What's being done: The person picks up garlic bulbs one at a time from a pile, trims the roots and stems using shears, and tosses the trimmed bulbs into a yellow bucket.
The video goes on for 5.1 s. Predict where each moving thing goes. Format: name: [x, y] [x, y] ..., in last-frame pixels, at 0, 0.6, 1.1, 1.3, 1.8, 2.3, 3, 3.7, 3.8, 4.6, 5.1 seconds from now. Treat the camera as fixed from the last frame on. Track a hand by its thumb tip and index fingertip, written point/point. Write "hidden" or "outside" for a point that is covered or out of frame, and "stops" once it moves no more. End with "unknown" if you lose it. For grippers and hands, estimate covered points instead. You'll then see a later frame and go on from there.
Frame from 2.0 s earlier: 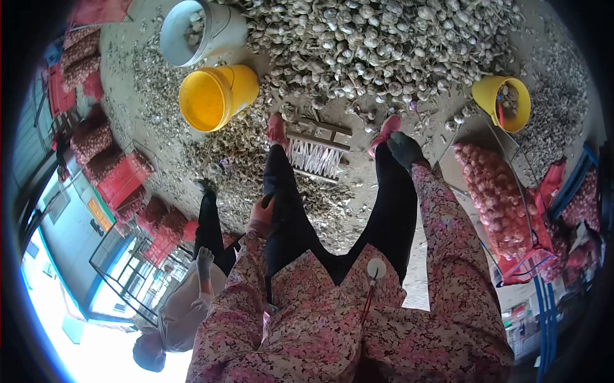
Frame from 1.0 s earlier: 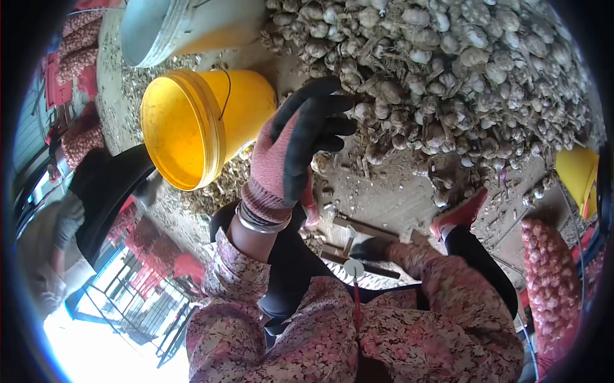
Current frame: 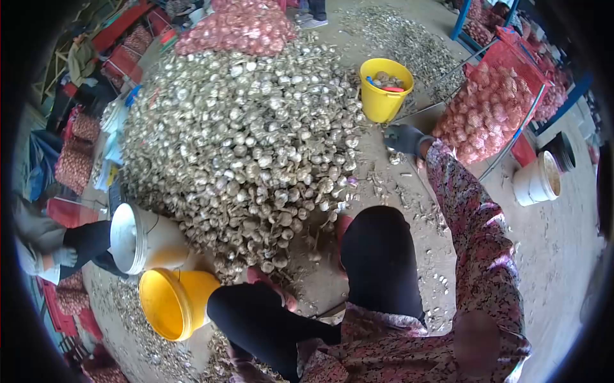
shears with red and blue handles: [386, 87] [380, 88] [415, 86] [416, 99] [343, 159] [224, 266] [278, 287] [289, 281] [292, 283] [306, 280] [315, 275]
garlic bulb: hidden hidden hidden hidden hidden outside [221, 351] [259, 284] [266, 281] [246, 279] [251, 285]
left hand: [246, 338]/[240, 331] [284, 263]/[282, 261] [250, 337]/[247, 337] [241, 340]/[237, 341] [223, 317]/[222, 329] outside [279, 310]/[253, 302] [270, 288]/[251, 278] [276, 289]/[258, 279] [246, 282]/[249, 273] [250, 292]/[253, 280]
right hand: [385, 141]/[389, 133] [385, 90]/[389, 87] [412, 98]/[410, 91] [427, 112]/[423, 104] [338, 170]/[332, 160] [234, 276]/[231, 261] [267, 307]/[269, 283] [296, 290]/[287, 264] [297, 293]/[291, 268] [300, 295]/[305, 280] [307, 289]/[312, 286]

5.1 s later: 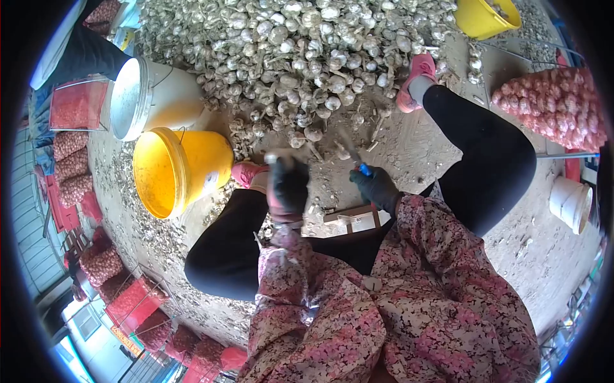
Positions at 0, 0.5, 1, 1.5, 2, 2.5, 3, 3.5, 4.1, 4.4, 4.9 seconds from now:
shears with red and blue handles: [360, 164] [344, 140] [354, 146] [341, 169] [359, 159] [352, 172] [368, 160] [355, 155] [349, 156] [334, 162] [330, 175]
garlic bulb: [314, 133] [314, 133] [309, 132] [313, 159] [298, 152] [315, 162] [296, 161] hidden hidden hidden hidden
garlic bulb: [342, 152] [342, 152] [342, 152] [342, 152] [342, 152] [342, 152] [342, 152] [339, 149] [303, 152] [310, 155] [303, 165]
left hand: [275, 167]/[284, 150] [297, 145]/[292, 141] [318, 134]/[310, 126] [328, 171]/[305, 150] [290, 161]/[300, 148] [312, 168]/[317, 159] [297, 160]/[299, 155] [287, 167]/[302, 169] [309, 159]/[297, 147] [315, 162]/[299, 145] [309, 174]/[292, 165]
right hand: [348, 178]/[352, 177] [337, 153]/[353, 144] [353, 160]/[365, 139] [350, 185]/[354, 157] [354, 171]/[363, 160] [347, 194]/[357, 176] [356, 169]/[361, 174] [357, 165]/[366, 155] [348, 173]/[358, 158] [342, 180]/[347, 145] [341, 188]/[343, 168]

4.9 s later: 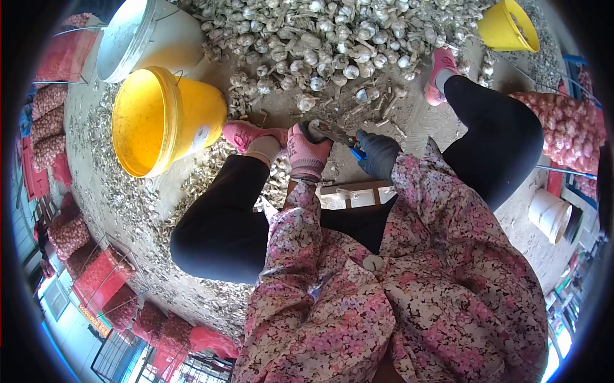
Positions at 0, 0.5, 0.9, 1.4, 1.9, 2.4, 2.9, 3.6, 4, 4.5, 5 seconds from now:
shears with red and blue handles: [348, 142] [345, 142] [349, 149] [361, 134] [320, 118] [346, 144] [353, 125] [357, 133] [364, 139] [358, 122] [314, 73]
garlic bulb: [318, 128] [312, 129] [315, 139] [276, 138] hidden hidden hidden hidden hidden hidden hidden
garlic bulb: [306, 102] [306, 102] [306, 102] [306, 102] [303, 104] [310, 119] [305, 117] [316, 129] [321, 138] [167, 140] hidden
left hand: [329, 136]/[310, 124] [326, 135]/[314, 125] [333, 145]/[319, 137] [290, 136]/[284, 122] [281, 140]/[292, 136] [293, 107]/[317, 121] [322, 122]/[299, 99] [332, 140]/[318, 119] [336, 148]/[330, 132] [169, 150]/[178, 118] [282, 116]/[290, 117]
right hand: [359, 157]/[363, 137] [355, 164]/[359, 136] [360, 169]/[361, 145] [363, 148]/[370, 138] [318, 130]/[334, 122] [345, 153]/[352, 146] [364, 143]/[367, 107] [370, 150]/[364, 112] [378, 150]/[374, 136] [362, 134]/[369, 122] [327, 70]/[326, 57]

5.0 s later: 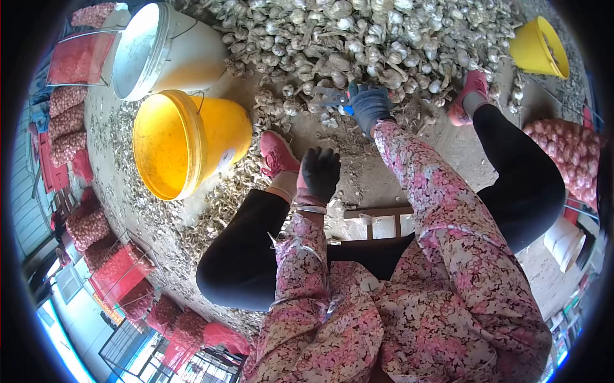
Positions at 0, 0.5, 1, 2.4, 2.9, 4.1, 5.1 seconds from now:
shears with red and blue handles: [342, 100] [364, 157] [372, 169] [387, 171] [385, 169] hidden hidden
garlic bulb: [316, 103] [319, 140] [338, 153] [363, 182] [269, 162] hidden hidden
left hand: [309, 151]/[317, 151] [294, 137]/[326, 132] [327, 149]/[349, 149] [379, 200]/[363, 165] [282, 167]/[267, 152] [494, 150]/[483, 136] [452, 197]/[444, 191]
right hand: [356, 97]/[355, 82] [363, 182]/[370, 161] [371, 184]/[379, 172] [393, 177]/[396, 168] [381, 188]/[390, 169] [415, 223]/[419, 235] [393, 195]/[400, 194]

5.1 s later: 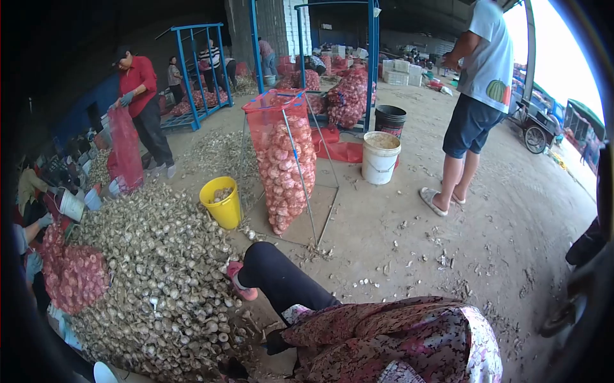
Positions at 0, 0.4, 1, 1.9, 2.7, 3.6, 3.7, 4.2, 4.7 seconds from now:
shears with red and blue handles: hidden hidden [261, 347] [268, 348] [264, 349] [244, 356] [245, 353] [238, 356] [237, 357]
left hand: [249, 324]/[254, 326] [233, 324]/[240, 328] [224, 328]/[232, 334] [217, 363]/[229, 367] [218, 366]/[227, 365] [228, 366]/[220, 368] [229, 363]/[220, 364] [218, 366]/[224, 360] [234, 365]/[222, 369]
right hand: [263, 355]/[271, 351] [271, 355]/[277, 350] [271, 356]/[274, 352] [274, 358]/[281, 348] [269, 357]/[274, 346] [251, 359]/[247, 350] [250, 358]/[248, 351] [243, 362]/[239, 355] [245, 359]/[234, 348]

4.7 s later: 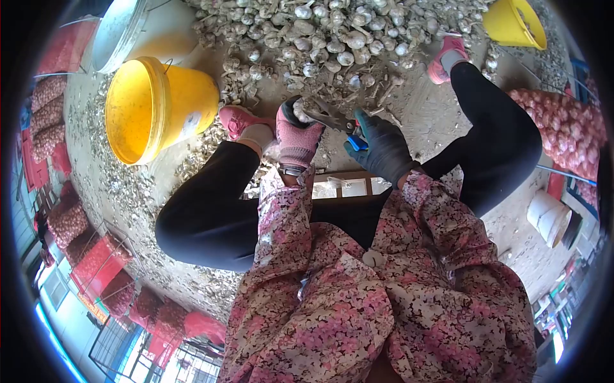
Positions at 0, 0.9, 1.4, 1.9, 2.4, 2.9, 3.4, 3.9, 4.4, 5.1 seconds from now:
shears with red and blue handles: [346, 126] [348, 135] [357, 130] [367, 125] [365, 134] [362, 139] [369, 135] [364, 144] [362, 151] [374, 137]
garlic bulb: [305, 109] [312, 117] [316, 121] [314, 119] [314, 120] [330, 135] [311, 119] [309, 117] [317, 121] [314, 117]
left hand: [324, 120]/[303, 101] [327, 126]/[304, 110] [333, 129]/[320, 115] [324, 133]/[326, 118] [324, 129]/[325, 123] [341, 147]/[339, 138] [334, 133]/[329, 120] [328, 127]/[310, 106] [333, 128]/[314, 111] [332, 134]/[334, 128]
right hand: [350, 143]/[360, 115] [353, 158]/[360, 126] [370, 141]/[371, 132] [377, 138]/[377, 107] [370, 160]/[371, 120] [374, 151]/[375, 140] [376, 153]/[379, 117] [366, 167]/[369, 136] [362, 173]/[364, 149] [376, 160]/[382, 129]

